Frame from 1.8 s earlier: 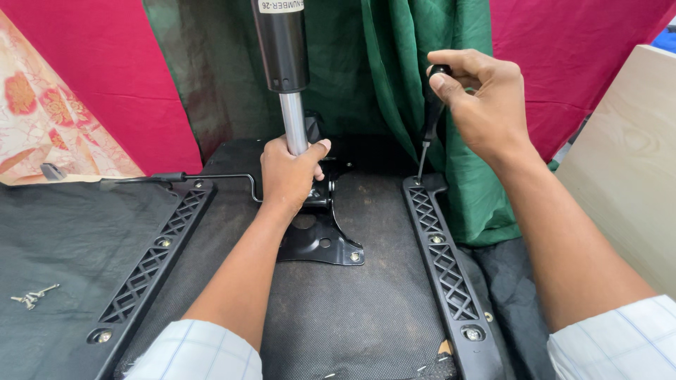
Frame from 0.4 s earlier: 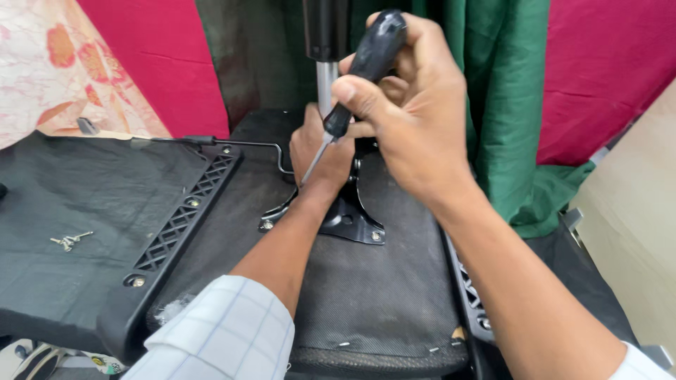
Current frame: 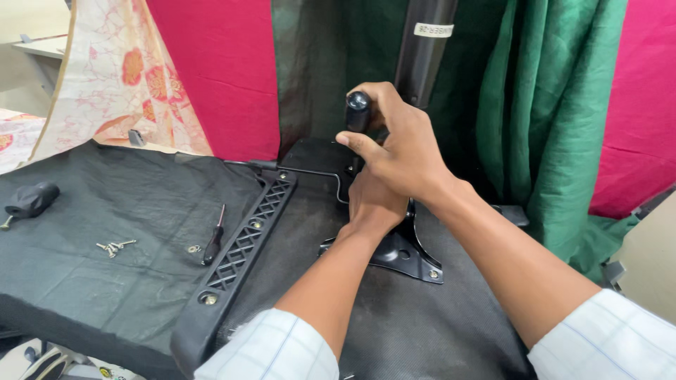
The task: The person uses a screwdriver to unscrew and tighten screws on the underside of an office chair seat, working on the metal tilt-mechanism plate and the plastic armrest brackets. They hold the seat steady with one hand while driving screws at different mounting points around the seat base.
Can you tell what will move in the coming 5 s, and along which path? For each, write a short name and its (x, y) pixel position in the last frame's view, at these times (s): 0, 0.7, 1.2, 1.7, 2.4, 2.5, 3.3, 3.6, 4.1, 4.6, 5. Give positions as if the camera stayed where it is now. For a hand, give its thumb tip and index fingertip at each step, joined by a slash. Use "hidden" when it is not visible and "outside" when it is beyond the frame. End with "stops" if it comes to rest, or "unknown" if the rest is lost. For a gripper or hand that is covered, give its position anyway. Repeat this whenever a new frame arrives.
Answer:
black-handled screwdriver: (357, 132) (372, 126) (287, 142) (279, 146) (272, 140) (293, 138) (272, 139) (273, 139) (237, 168) (233, 188) (224, 201)
left hand: (405, 174)/(397, 158) (276, 229)/(267, 233) (273, 223)/(280, 230) (275, 223)/(281, 229) stops
right hand: (344, 136)/(361, 94) (359, 118)/(382, 87) (274, 133)/(296, 78) (261, 141)/(282, 85) (260, 131)/(273, 85) (268, 120)/(289, 98) (253, 120)/(259, 91) (254, 122)/(246, 80) (230, 150)/(235, 92) (223, 182)/(211, 132) (214, 195)/(192, 153)

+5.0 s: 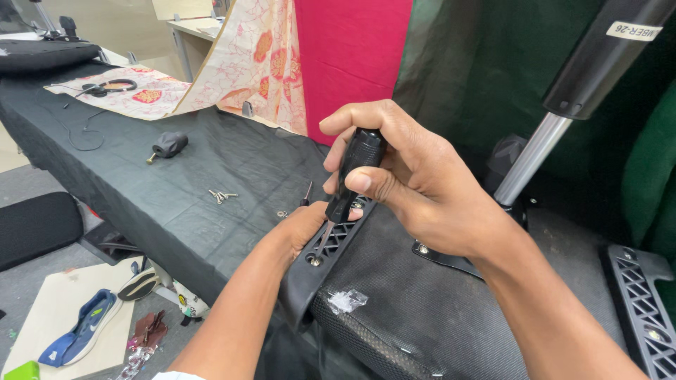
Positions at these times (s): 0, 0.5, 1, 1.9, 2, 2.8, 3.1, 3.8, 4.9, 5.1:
black-handled screwdriver: (349, 185) (329, 186) (316, 339) hidden hidden hidden hidden hidden hidden hidden
black-handled screwdriver: (306, 198) (306, 198) (306, 198) (306, 198) (306, 198) (293, 207) (292, 208) (292, 151) (344, 141) (331, 150)
left hand: (357, 211)/(353, 220) (358, 210)/(359, 216) (354, 221)/(365, 212) (339, 184)/(344, 213) (334, 189)/(344, 217) (298, 229)/(278, 224) (289, 225)/(281, 224) (276, 126)/(261, 153) (351, 215)/(352, 228) (353, 216)/(356, 228)
right hand: (343, 177)/(325, 130) (296, 186)/(301, 112) (342, 315)/(270, 268) (322, 317)/(285, 246) (321, 304)/(293, 246) (326, 265)/(289, 239) (324, 264)/(312, 225) (290, 170)/(288, 137) (322, 152)/(345, 65) (316, 161)/(329, 76)

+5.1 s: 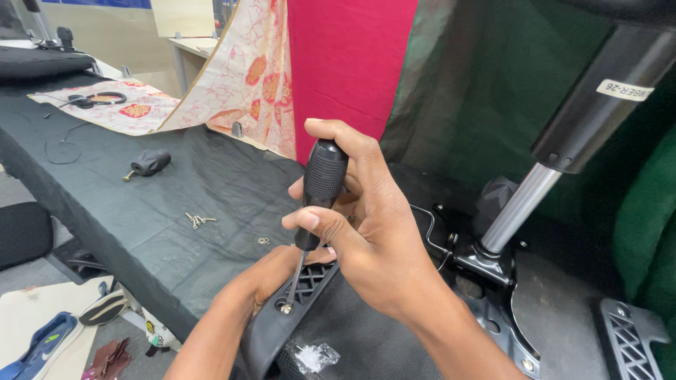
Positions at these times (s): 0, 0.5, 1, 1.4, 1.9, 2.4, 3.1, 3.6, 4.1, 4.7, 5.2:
black-handled screwdriver: (315, 206) (309, 221) (311, 221) (306, 223) (298, 224) (303, 235) (337, 250) (337, 251) (326, 241) (323, 237) (402, 178)
left hand: (340, 256)/(343, 266) (337, 256)/(343, 266) (330, 254)/(338, 264) (333, 252)/(339, 261) (339, 258)/(344, 263) (332, 245)/(345, 261) (329, 250)/(336, 269) (329, 251)/(335, 269) (335, 254)/(340, 259) (335, 249)/(339, 261) (328, 242)/(333, 265)
right hand: (299, 214)/(318, 126) (299, 224)/(314, 136) (293, 226)/(305, 137) (283, 210)/(290, 135) (277, 195)/(282, 134) (294, 235)/(300, 148) (350, 253)/(332, 180) (342, 254)/(319, 185) (304, 239)/(307, 164) (288, 224)/(328, 148) (402, 171)/(433, 114)

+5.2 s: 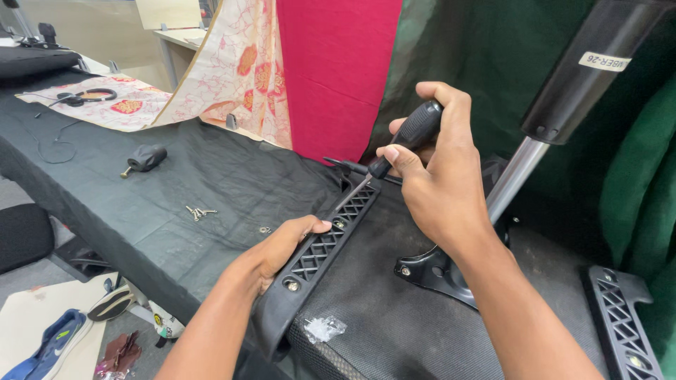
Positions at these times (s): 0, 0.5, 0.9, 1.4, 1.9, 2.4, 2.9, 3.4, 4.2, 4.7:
black-handled screwdriver: (393, 153) (377, 156) (369, 151) (353, 147) (410, 120) (412, 125) (396, 122) (383, 119) (380, 114) (379, 114)
left hand: (325, 226)/(330, 248) (334, 216)/(340, 239) (335, 217)/(338, 241) (334, 216)/(338, 238) (344, 212)/(337, 235) (364, 190)/(351, 209) (369, 189)/(350, 201) stops
right hand: (393, 150)/(421, 93) (365, 158)/(394, 88) (355, 145)/(371, 82) (340, 126)/(344, 89) (403, 106)/(436, 51) (405, 114)/(438, 65) (389, 116)/(412, 62) (374, 108)/(380, 57) (373, 92)/(374, 60) (375, 73)/(383, 53)

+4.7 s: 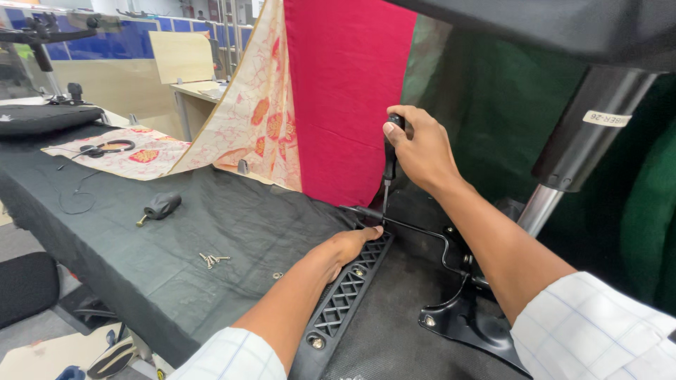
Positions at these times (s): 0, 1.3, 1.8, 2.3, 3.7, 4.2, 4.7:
black-handled screwdriver: (391, 161) (390, 167) (392, 163) (391, 164) (400, 168) (398, 168) (406, 167)
right hand: (386, 126)/(393, 107) (385, 143)/(387, 118) (389, 135)/(391, 117) (376, 137)/(392, 114) (397, 136)/(394, 115) (391, 139)/(398, 118) (407, 154)/(428, 124)

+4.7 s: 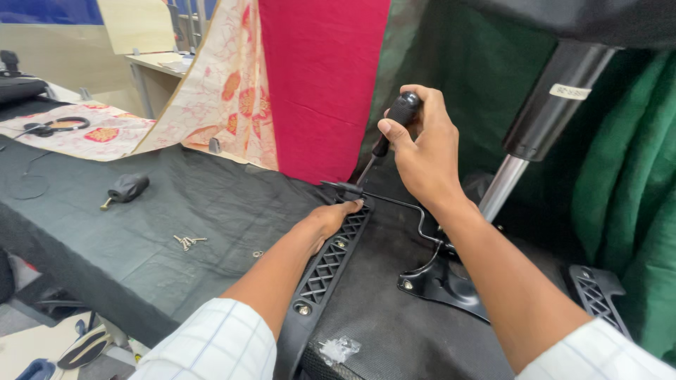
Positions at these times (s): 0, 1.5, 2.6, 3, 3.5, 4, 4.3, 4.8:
black-handled screwdriver: (386, 137) (635, 278) (614, 274) (594, 265) (594, 266) (612, 281) (605, 275) (619, 281)
left hand: (362, 203)/(342, 217) (510, 221)/(485, 217) (506, 226)/(479, 219) (500, 223)/(473, 219) stops
right hand: (386, 124)/(405, 94) (671, 224)/(653, 196) (643, 221)/(636, 196) (615, 226)/(610, 183) (599, 226)/(631, 200) (633, 247)/(620, 190) (610, 251)/(610, 211) (634, 259)/(622, 209)

